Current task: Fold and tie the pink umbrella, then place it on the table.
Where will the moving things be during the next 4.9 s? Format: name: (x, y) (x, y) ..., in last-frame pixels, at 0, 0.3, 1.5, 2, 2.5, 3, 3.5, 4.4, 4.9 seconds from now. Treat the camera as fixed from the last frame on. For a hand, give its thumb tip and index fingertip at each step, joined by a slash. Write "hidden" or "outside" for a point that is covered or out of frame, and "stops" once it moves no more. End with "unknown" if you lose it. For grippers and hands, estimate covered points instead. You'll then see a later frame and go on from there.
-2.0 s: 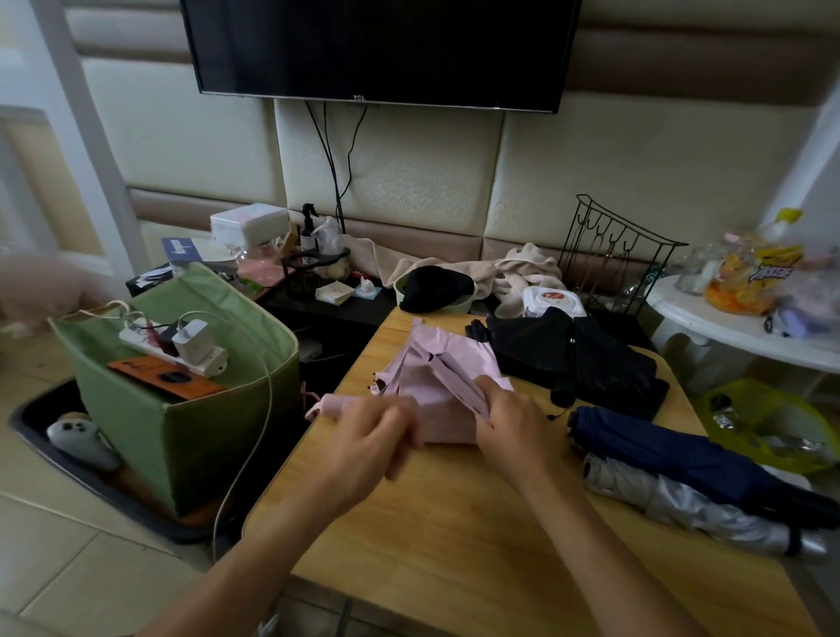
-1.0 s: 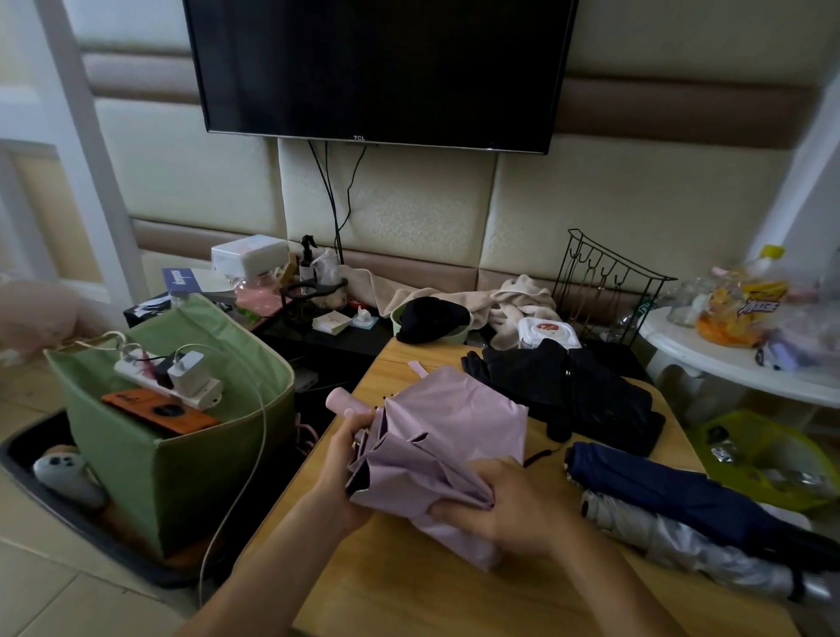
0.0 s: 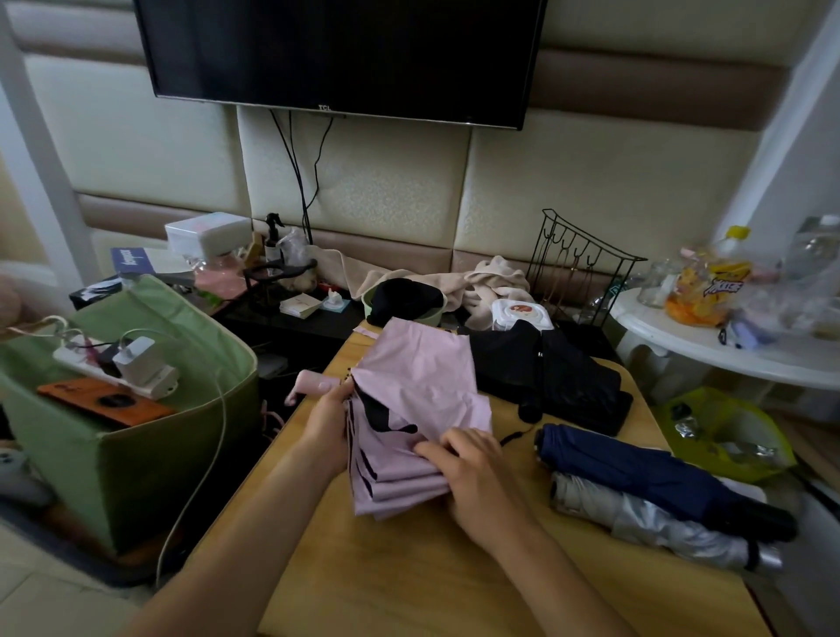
pink folding umbrella: (409, 414) (412, 414) (414, 406) (413, 398) (422, 399) (417, 396) (414, 399) (426, 403) (419, 399)
left hand: (358, 381)/(380, 390) (371, 386)/(373, 397) (341, 395)/(305, 399) (385, 421)/(389, 414) (385, 418)/(381, 406) (462, 456)/(447, 440) (429, 474)/(446, 462) (389, 456)/(409, 403) (419, 505)/(410, 459)
right hand: (453, 480)/(415, 449) (450, 484)/(408, 455) (435, 463)/(424, 463) (434, 438)/(452, 407) (454, 450)/(468, 452) (453, 454)/(459, 443) (459, 487)/(452, 471) (446, 497)/(447, 488) (439, 497)/(441, 431)

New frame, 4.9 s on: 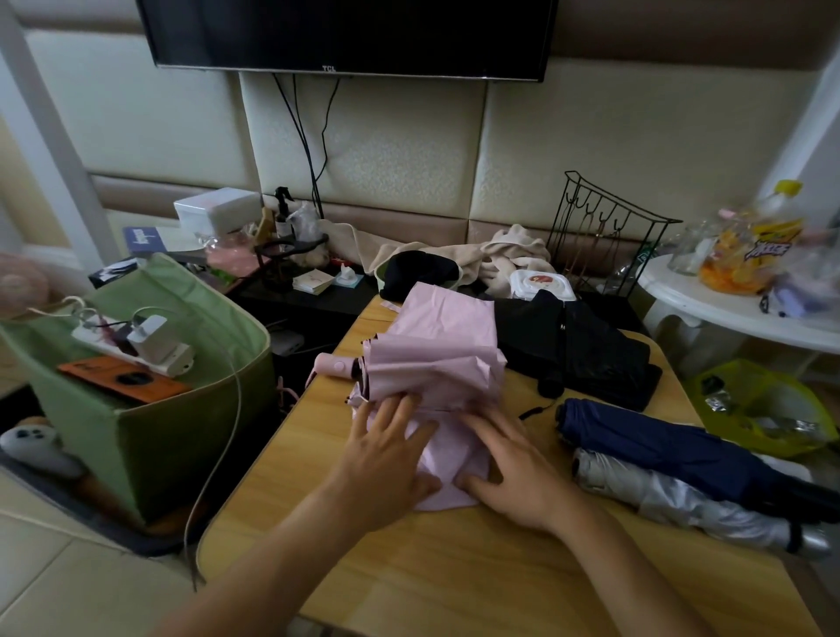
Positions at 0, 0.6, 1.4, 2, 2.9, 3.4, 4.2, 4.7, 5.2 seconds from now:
left hand: (435, 482)/(425, 435) (414, 493)/(419, 400) (412, 495)/(422, 408) (375, 402)/(390, 422) (352, 447)/(377, 431) (365, 406)/(367, 414) (434, 448)/(439, 448) (437, 474)/(438, 462) (414, 470)/(413, 446)
right hand: (456, 474)/(457, 407) (451, 471)/(453, 424) (459, 440)/(472, 406) (467, 462)/(473, 448) (474, 470)/(500, 451) (476, 478)/(482, 477) (467, 467)/(472, 461) (472, 452)/(481, 450) (470, 455)/(465, 453)

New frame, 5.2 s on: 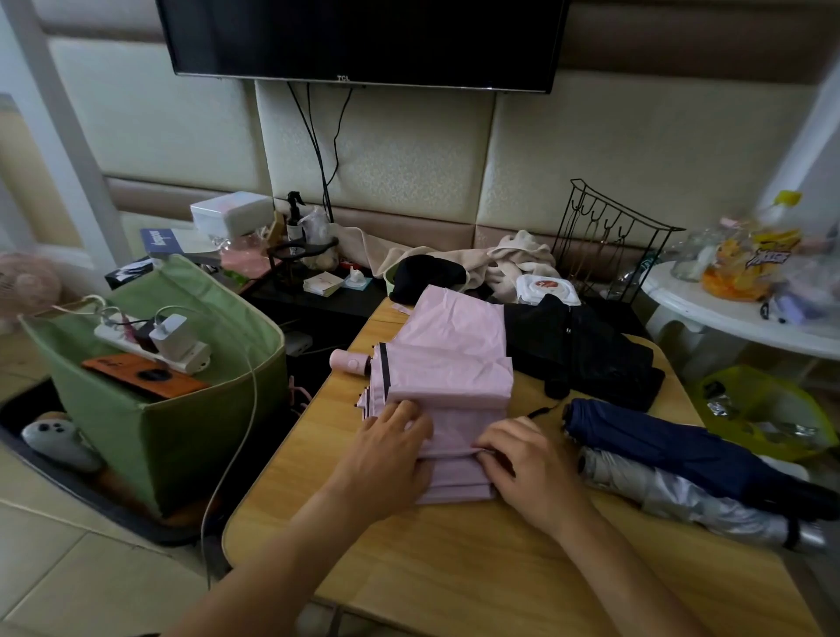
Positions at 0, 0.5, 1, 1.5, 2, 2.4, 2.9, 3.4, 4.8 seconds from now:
left hand: (427, 465)/(425, 442) (346, 402)/(353, 414) (367, 390)/(359, 388) (364, 369)/(361, 375) (390, 363)/(379, 381) (386, 397)/(371, 377) (384, 394)/(367, 381) (452, 466)/(459, 448) (447, 430)/(446, 434)
right hand: (479, 452)/(475, 449) (495, 413)/(487, 415) (477, 406)/(474, 396) (461, 437)/(451, 438) (457, 460)/(442, 463) (482, 455)/(469, 440) (474, 462)/(475, 447) (467, 452)/(467, 450) (480, 433)/(481, 432)

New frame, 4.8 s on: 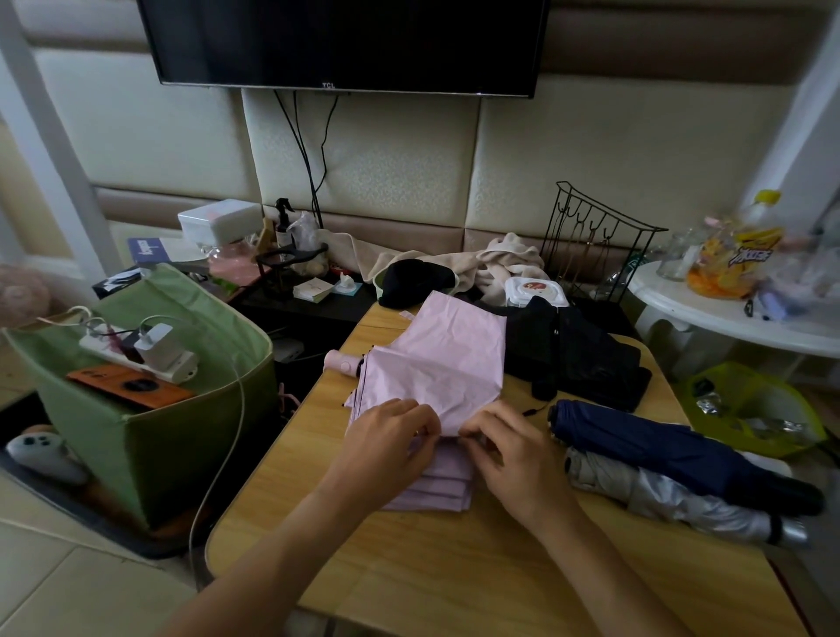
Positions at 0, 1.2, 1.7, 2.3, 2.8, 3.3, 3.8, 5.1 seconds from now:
pink folding umbrella: (430, 391) (428, 400) (430, 397) (429, 397) (424, 395) (419, 402) (419, 408) (428, 401)
left hand: (431, 435)/(431, 438) (370, 458)/(370, 448) (408, 400)/(432, 413) (415, 420)/(429, 409) (424, 445)/(418, 398) (376, 393)/(393, 396) (372, 382)/(377, 398) (440, 434)/(441, 383)
right hand: (464, 437)/(466, 436) (458, 464)/(452, 467) (444, 459)/(458, 472) (477, 364)/(513, 348) (465, 360)/(479, 351) (459, 448)/(441, 445) (448, 468)/(427, 462) (488, 390)/(485, 370)

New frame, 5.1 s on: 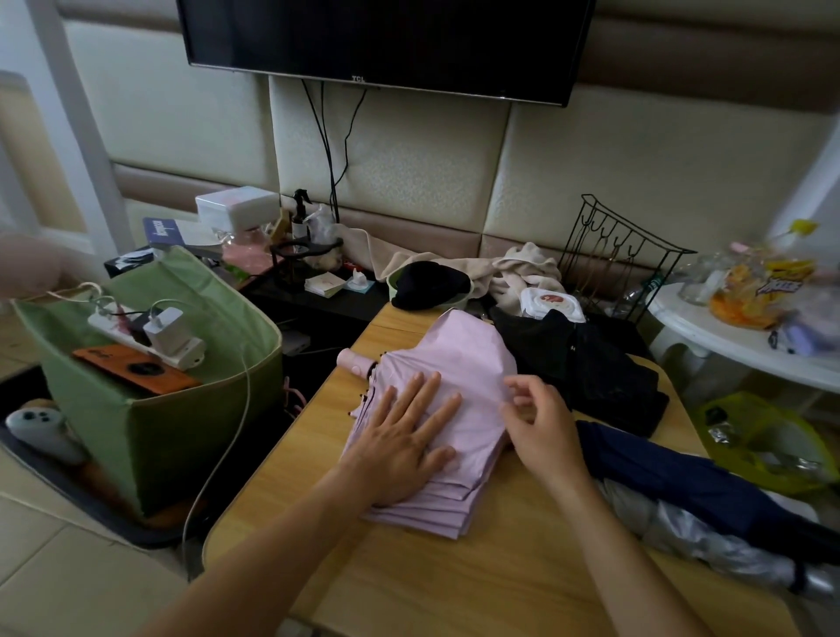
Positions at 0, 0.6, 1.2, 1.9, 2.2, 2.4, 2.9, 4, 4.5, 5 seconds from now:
pink folding umbrella: (440, 410) (433, 410) (427, 422) (423, 422) (424, 422) (423, 421) (421, 420) (418, 425) stops
left hand: (450, 445)/(454, 393) (453, 441)/(443, 381) (386, 402)/(387, 409) (369, 406)/(357, 402) (349, 390)/(341, 379) (357, 377)/(360, 407) (363, 406)/(362, 409) (391, 450)/(373, 431) (366, 478)/(356, 464) (324, 539)/(338, 561)
right hand: (502, 403)/(501, 383) (467, 398)/(477, 389) (460, 458)/(470, 436) (475, 444)/(483, 445) (474, 445)/(479, 445) (478, 450)/(480, 448) (466, 453)/(471, 428) (467, 437)/(469, 437) (466, 439)/(462, 437) (444, 466)/(450, 452)

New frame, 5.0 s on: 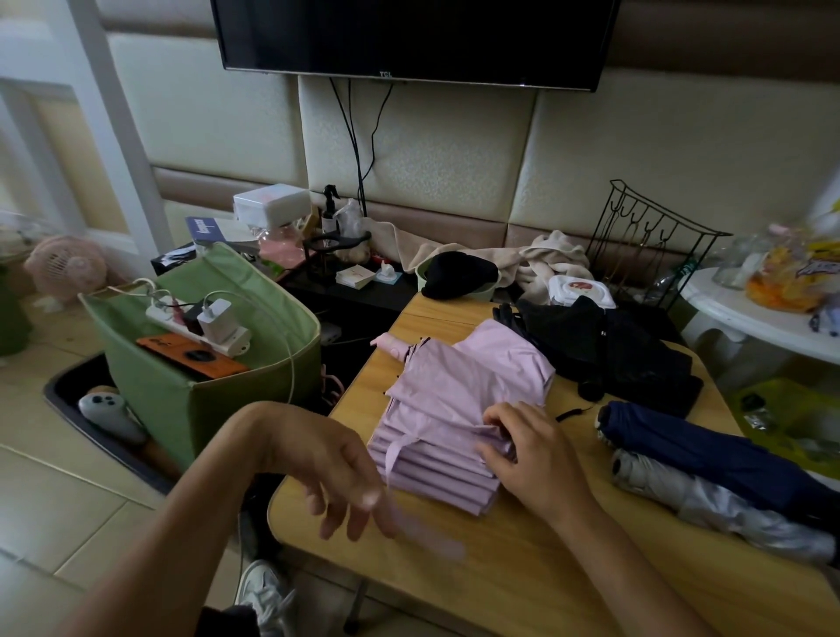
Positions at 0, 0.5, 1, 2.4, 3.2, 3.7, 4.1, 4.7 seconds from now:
left hand: (381, 501)/(391, 522) (440, 425)/(449, 367) (453, 422)/(463, 366) (497, 408)/(492, 408) (486, 410)/(490, 403) (477, 419)/(485, 412) (443, 420)/(469, 397) (484, 445)/(463, 378)
right hand: (482, 443)/(488, 430) (509, 424)/(503, 419) (501, 415)/(504, 421) (522, 424)/(512, 405) (506, 423)/(494, 405) (496, 423)/(504, 416) (490, 435)/(486, 432) (489, 433)/(486, 437)

